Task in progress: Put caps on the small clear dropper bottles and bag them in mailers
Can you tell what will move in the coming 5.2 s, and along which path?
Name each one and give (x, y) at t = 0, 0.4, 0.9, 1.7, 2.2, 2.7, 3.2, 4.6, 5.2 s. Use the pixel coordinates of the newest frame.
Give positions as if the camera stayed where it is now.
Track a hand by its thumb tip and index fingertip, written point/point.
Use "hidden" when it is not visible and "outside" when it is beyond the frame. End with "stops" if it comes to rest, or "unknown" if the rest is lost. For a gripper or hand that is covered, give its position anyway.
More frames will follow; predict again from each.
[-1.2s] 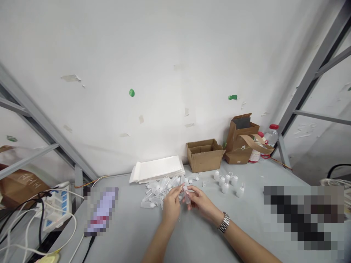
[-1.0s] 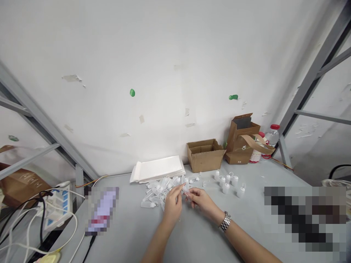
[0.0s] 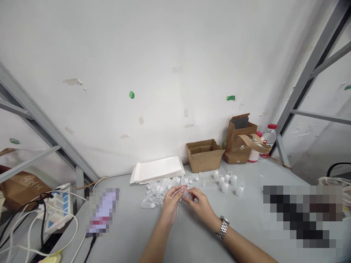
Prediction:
right hand: (183, 197)/(184, 196) (187, 198)/(182, 204) (189, 198)/(182, 204) (187, 193)/(183, 202) (187, 193)/(186, 201) stops

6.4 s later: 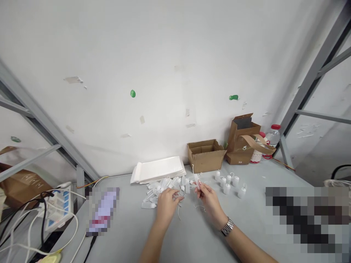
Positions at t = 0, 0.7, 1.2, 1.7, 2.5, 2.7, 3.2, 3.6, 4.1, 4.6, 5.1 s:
small clear dropper bottle: (197, 186) (193, 188) (185, 196) (185, 198) (187, 193) (187, 193) (188, 194) (186, 195) (186, 195) (185, 193) (188, 190)
left hand: (181, 195)/(180, 191) (180, 189)/(180, 187) (180, 187)/(182, 186) (180, 188)/(182, 187) (181, 187)/(183, 186) (181, 187)/(181, 186) (180, 187)/(181, 183) (180, 187)/(180, 183) (179, 186)/(179, 186) (180, 187)/(179, 182) (182, 189)/(182, 193)
right hand: (199, 183)/(197, 190) (191, 189)/(191, 189) (189, 198)/(183, 203) (188, 198)/(183, 204) (189, 191)/(186, 202) (188, 191)/(186, 196) (186, 195)/(185, 196) (185, 197)/(186, 197) (184, 198)/(184, 198) (188, 193)/(187, 200) (189, 193)/(189, 193)

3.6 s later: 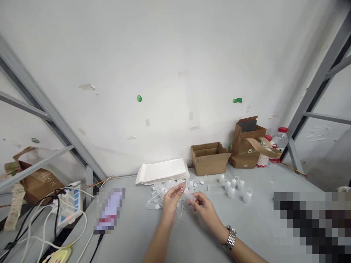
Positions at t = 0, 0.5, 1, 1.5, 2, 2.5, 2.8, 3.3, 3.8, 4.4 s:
small clear dropper bottle: (190, 197) (189, 197) (189, 194) (192, 192) (193, 192) (190, 197) (189, 195) (188, 198) (185, 203) (187, 200)
left hand: (183, 189)/(183, 185) (182, 188)/(183, 188) (183, 189)/(183, 184) (186, 190)/(186, 195) (177, 184)/(180, 187) (184, 188)/(189, 191) (184, 188)/(187, 187) (177, 183)/(184, 183) (174, 183)/(177, 183) (178, 184)/(181, 186)
right hand: (189, 199)/(190, 199) (187, 199)/(187, 200) (192, 194)/(191, 202) (192, 195)/(193, 195) (192, 195)/(192, 198) (190, 198)/(190, 204) (190, 195)/(188, 198) (192, 196)/(188, 206) (188, 198)/(188, 211) (190, 196)/(189, 207)

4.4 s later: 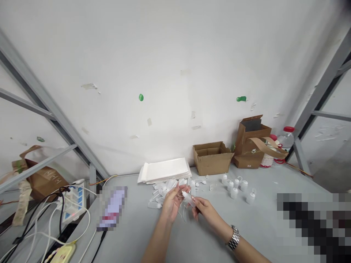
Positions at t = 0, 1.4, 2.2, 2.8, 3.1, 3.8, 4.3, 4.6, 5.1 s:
small clear dropper bottle: (189, 200) (190, 200) (207, 197) (224, 205) (257, 201) (252, 197) stops
left hand: (180, 184)/(183, 186) (182, 186)/(185, 187) (185, 191)/(183, 192) (196, 202)/(198, 199) (195, 200)/(196, 196) (192, 199)/(194, 194) (189, 194)/(187, 185) (185, 191)/(183, 184) (172, 185)/(170, 186)
right hand: (192, 196)/(191, 207) (192, 196)/(190, 205) (208, 198)/(200, 195) (226, 206)/(220, 203) (253, 205)/(253, 203) (256, 198)/(258, 203) (270, 210)/(267, 200) (263, 207)/(259, 199) (195, 196)/(191, 192)

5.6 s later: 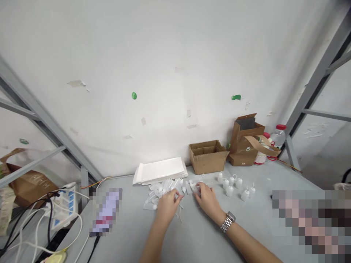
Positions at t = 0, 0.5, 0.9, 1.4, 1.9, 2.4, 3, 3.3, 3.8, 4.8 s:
small clear dropper bottle: (195, 189) (197, 190) (194, 189) (217, 194) (239, 199) stops
left hand: (181, 195)/(179, 198) (177, 196)/(179, 197) (183, 195)/(182, 191) (183, 194)/(183, 190) (178, 192)/(178, 191) (176, 190)/(175, 192) (175, 191)/(174, 197) (177, 202)/(175, 197) (174, 185)/(175, 187) (184, 191)/(185, 188)
right hand: (197, 192)/(196, 188) (195, 189)/(196, 192) (194, 193)/(193, 191) (216, 197)/(217, 199) (238, 201)/(239, 202) (238, 209)/(246, 207) (191, 200)/(187, 197) (196, 194)/(195, 192) (191, 193)/(188, 190) (191, 194)/(188, 190)

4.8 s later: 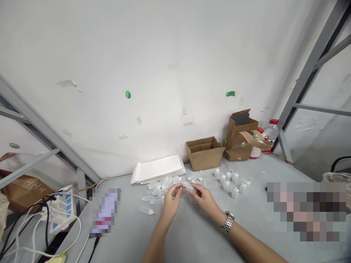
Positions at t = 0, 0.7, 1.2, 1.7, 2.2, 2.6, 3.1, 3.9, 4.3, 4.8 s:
small clear dropper bottle: (189, 188) (185, 192) (186, 193) (186, 192) (187, 193) (188, 192) (188, 194) (188, 193) (187, 196) (187, 193)
right hand: (189, 190)/(186, 186) (185, 195)/(185, 197) (187, 194)/(184, 202) (185, 195)/(185, 195) (185, 193)/(185, 196) (187, 195)/(188, 194) (185, 196)/(187, 197) (190, 191)/(187, 201) (189, 192)/(189, 205) (186, 193)/(189, 197)

